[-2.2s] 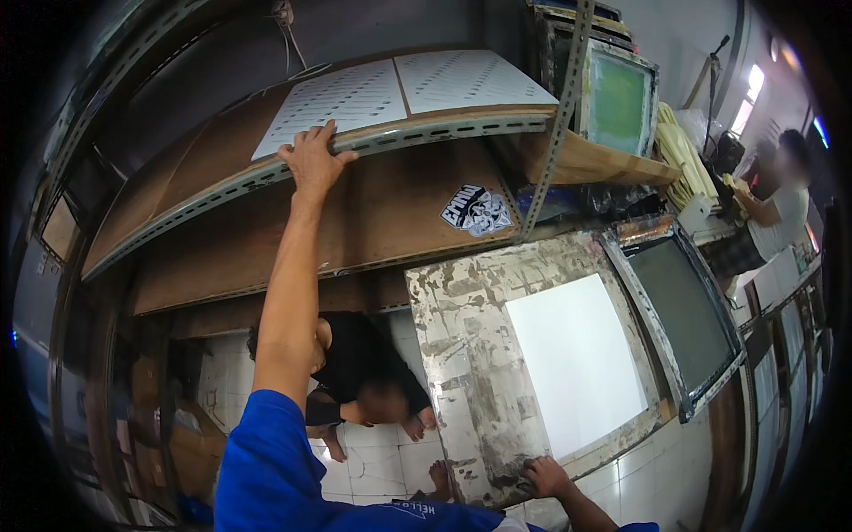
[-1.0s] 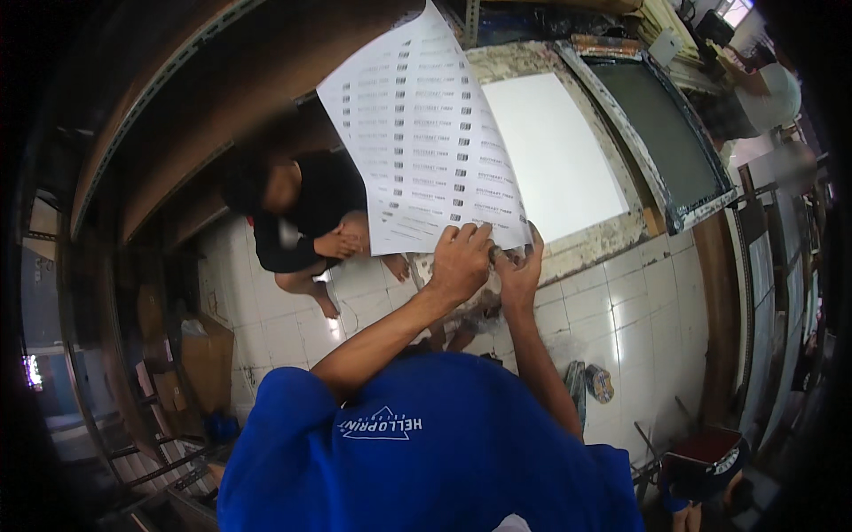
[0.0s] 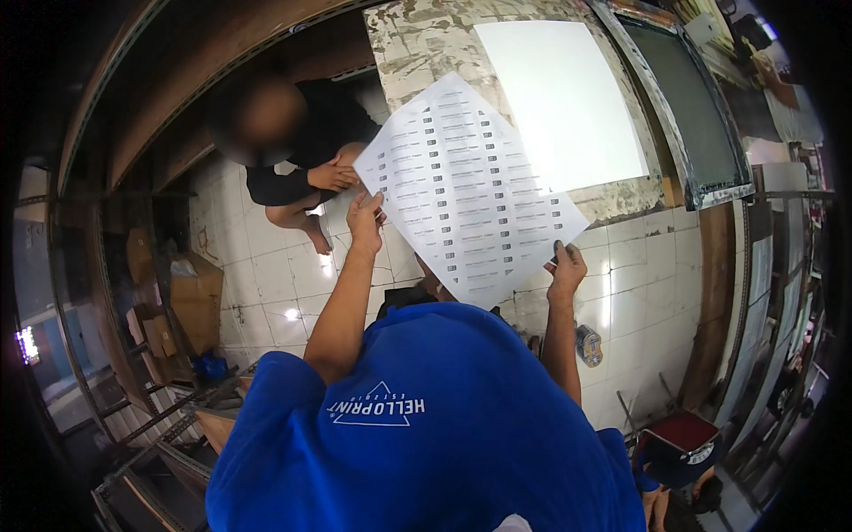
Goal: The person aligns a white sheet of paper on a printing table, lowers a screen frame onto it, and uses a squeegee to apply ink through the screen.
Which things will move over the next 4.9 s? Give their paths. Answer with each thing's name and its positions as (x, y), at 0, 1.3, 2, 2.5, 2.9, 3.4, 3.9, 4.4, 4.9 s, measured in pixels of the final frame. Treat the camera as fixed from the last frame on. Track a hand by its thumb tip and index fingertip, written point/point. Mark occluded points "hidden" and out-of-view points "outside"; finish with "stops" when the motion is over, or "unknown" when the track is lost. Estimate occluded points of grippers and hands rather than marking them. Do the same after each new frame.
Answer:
white sheet printed with rows of labels: (466, 189) (467, 183) (479, 183) (477, 181) (482, 180) stops
left hand: (380, 194)/(371, 191) (384, 184)/(383, 179) (385, 187)/(383, 183) (390, 191)/(388, 186) (383, 190)/(381, 186) (384, 195)/(379, 188) (382, 200)/(378, 194) stops
right hand: (559, 243)/(558, 241) (576, 225)/(575, 224) (589, 215)/(584, 212) (595, 211)/(591, 208) (602, 206)/(599, 204) (604, 201)/(601, 199) (605, 190)/(605, 187) (594, 192)/(601, 181) (597, 194)/(598, 192)

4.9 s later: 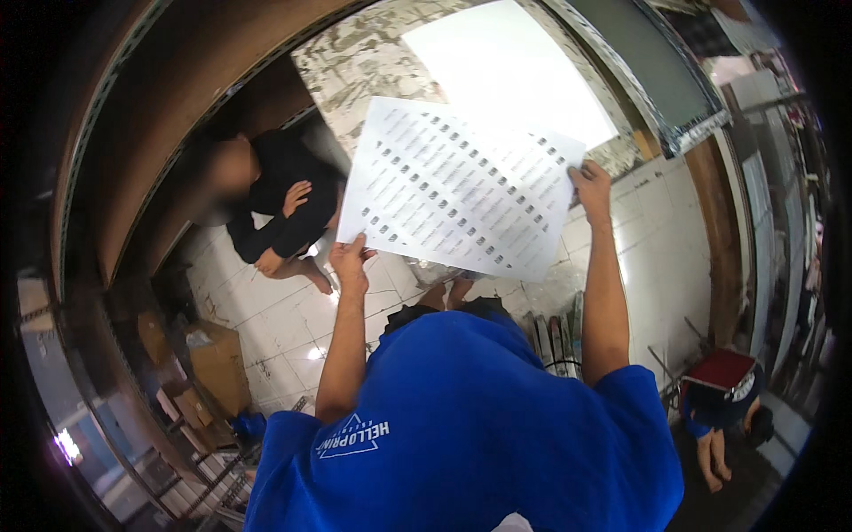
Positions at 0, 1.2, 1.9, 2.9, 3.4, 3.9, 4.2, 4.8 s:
white sheet printed with rows of labels: (459, 189) (456, 180) (469, 173) (472, 173) (474, 173) (474, 175) (473, 178) (470, 181)
left hand: (361, 235)/(356, 231) (350, 228)/(342, 220) (373, 228)/(377, 224) (366, 229)/(369, 223) (372, 231)/(373, 226) (372, 234)/(373, 229) (366, 227)/(365, 221) (357, 218)/(356, 210)
right hand: (571, 170)/(571, 167) (578, 168)/(578, 162) (586, 159)/(604, 147) (576, 227)/(581, 222) (581, 223)/(585, 219) (582, 222)/(584, 218) (574, 233)/(576, 230) (565, 245)/(567, 237)

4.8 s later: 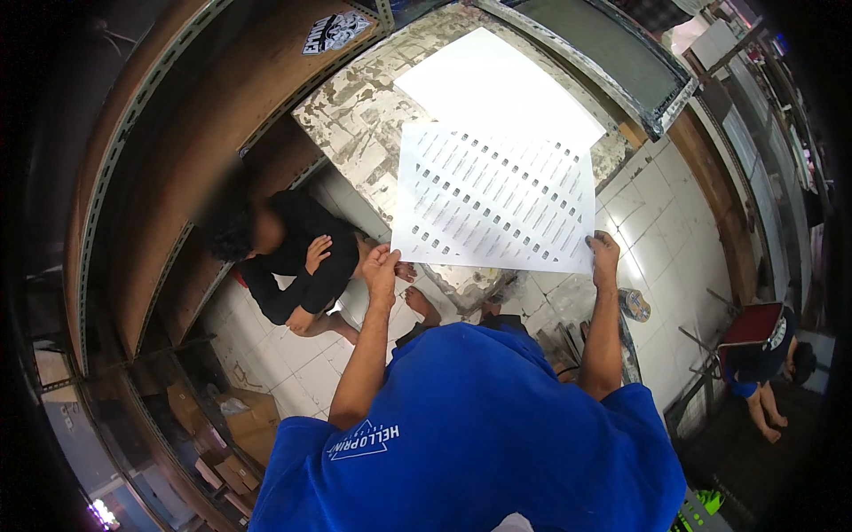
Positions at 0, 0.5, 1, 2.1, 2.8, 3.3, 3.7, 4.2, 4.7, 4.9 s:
white sheet printed with rows of labels: (495, 198) (493, 201) (493, 199) (492, 201) (492, 201) (483, 208) (477, 211) stops
left hand: (398, 251)/(395, 244) (400, 248)/(390, 239) (405, 249)/(393, 239) (399, 247)/(389, 237) (394, 242)/(385, 232) (393, 228)/(363, 217) (383, 194)/(356, 186) (384, 181)/(359, 172) stops
right hand: (589, 239)/(589, 232) (586, 248)/(585, 240) (582, 249)/(581, 243) (580, 251)/(579, 246) (578, 254)/(575, 248) (552, 282)/(549, 276) (523, 298)/(523, 290) (510, 298)/(509, 303) (531, 280)/(528, 282) (534, 279)/(531, 280)

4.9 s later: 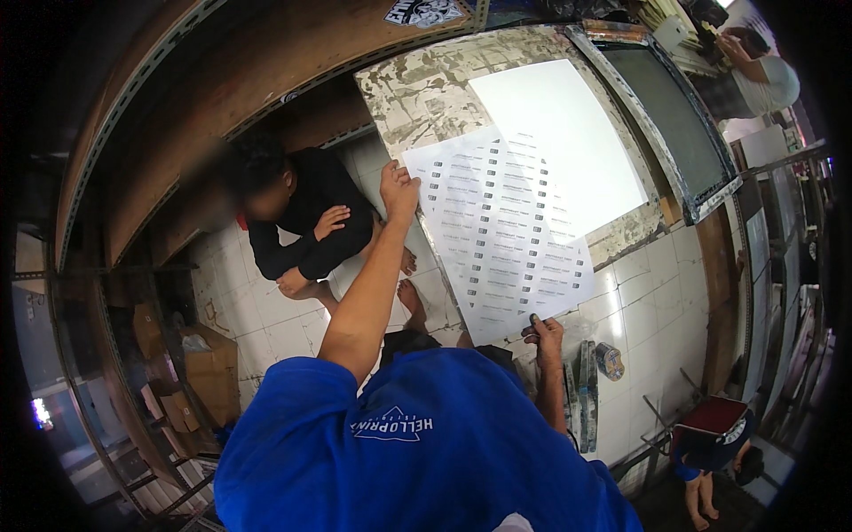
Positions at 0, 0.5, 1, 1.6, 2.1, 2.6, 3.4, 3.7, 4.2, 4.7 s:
right hand: (534, 317)/(530, 316) (538, 314)/(534, 315) (543, 311)/(538, 312) (547, 310)/(542, 309) (550, 308)/(546, 306) (550, 309)/(548, 309) (560, 306)/(555, 310) (571, 306)/(567, 302) stops

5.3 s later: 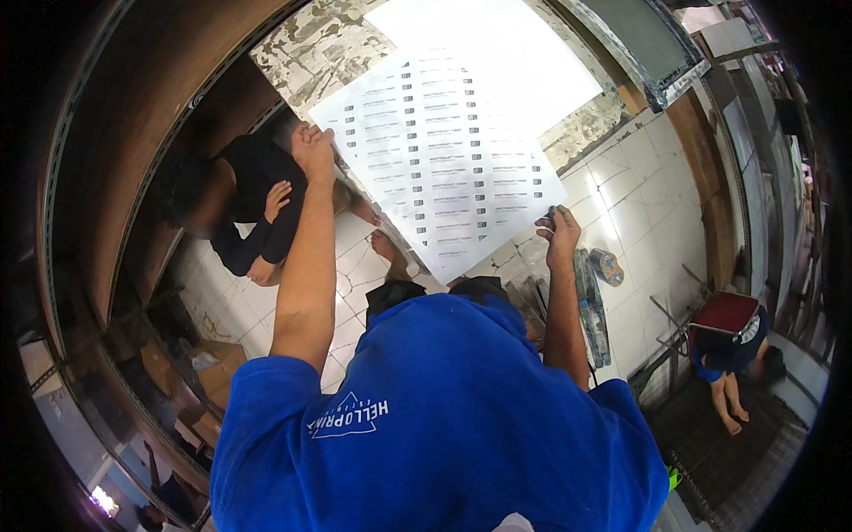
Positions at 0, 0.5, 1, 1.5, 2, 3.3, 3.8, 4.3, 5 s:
white sheet printed with rows of labels: (437, 158) (439, 156) (436, 163) (440, 144) (377, 68) outside hidden hidden hidden
left hand: (331, 130)/(306, 122) (330, 130)/(307, 123) (331, 132)/(308, 123) (325, 116)/(314, 105) (205, 50)/(193, 39) unknown
right hand: (554, 209)/(549, 205) (557, 209)/(552, 205) (550, 204)/(548, 203) (556, 196)/(558, 192) (532, 137)/(532, 132) unknown

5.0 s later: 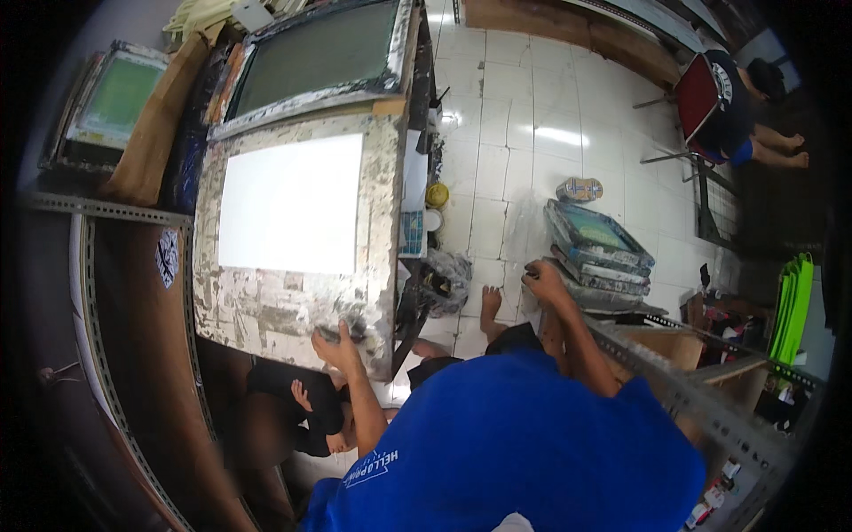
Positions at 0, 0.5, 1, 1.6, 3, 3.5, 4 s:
ink-stained screen frame with dark mesh: (319, 60) (319, 60) (319, 60) (330, 60) (296, 3) (278, 5) (262, 38)
left hand: (342, 324)/(317, 327) (336, 317)/(317, 334) (319, 318)/(310, 335) (383, 133)/(375, 151) (292, 34)/(270, 61) (271, 21)/(250, 43) (349, 110)/(336, 132)
right hand: (524, 278)/(528, 269) (567, 248)/(569, 240) (534, 120)/(535, 116) (443, 13)/outside outside outside outside

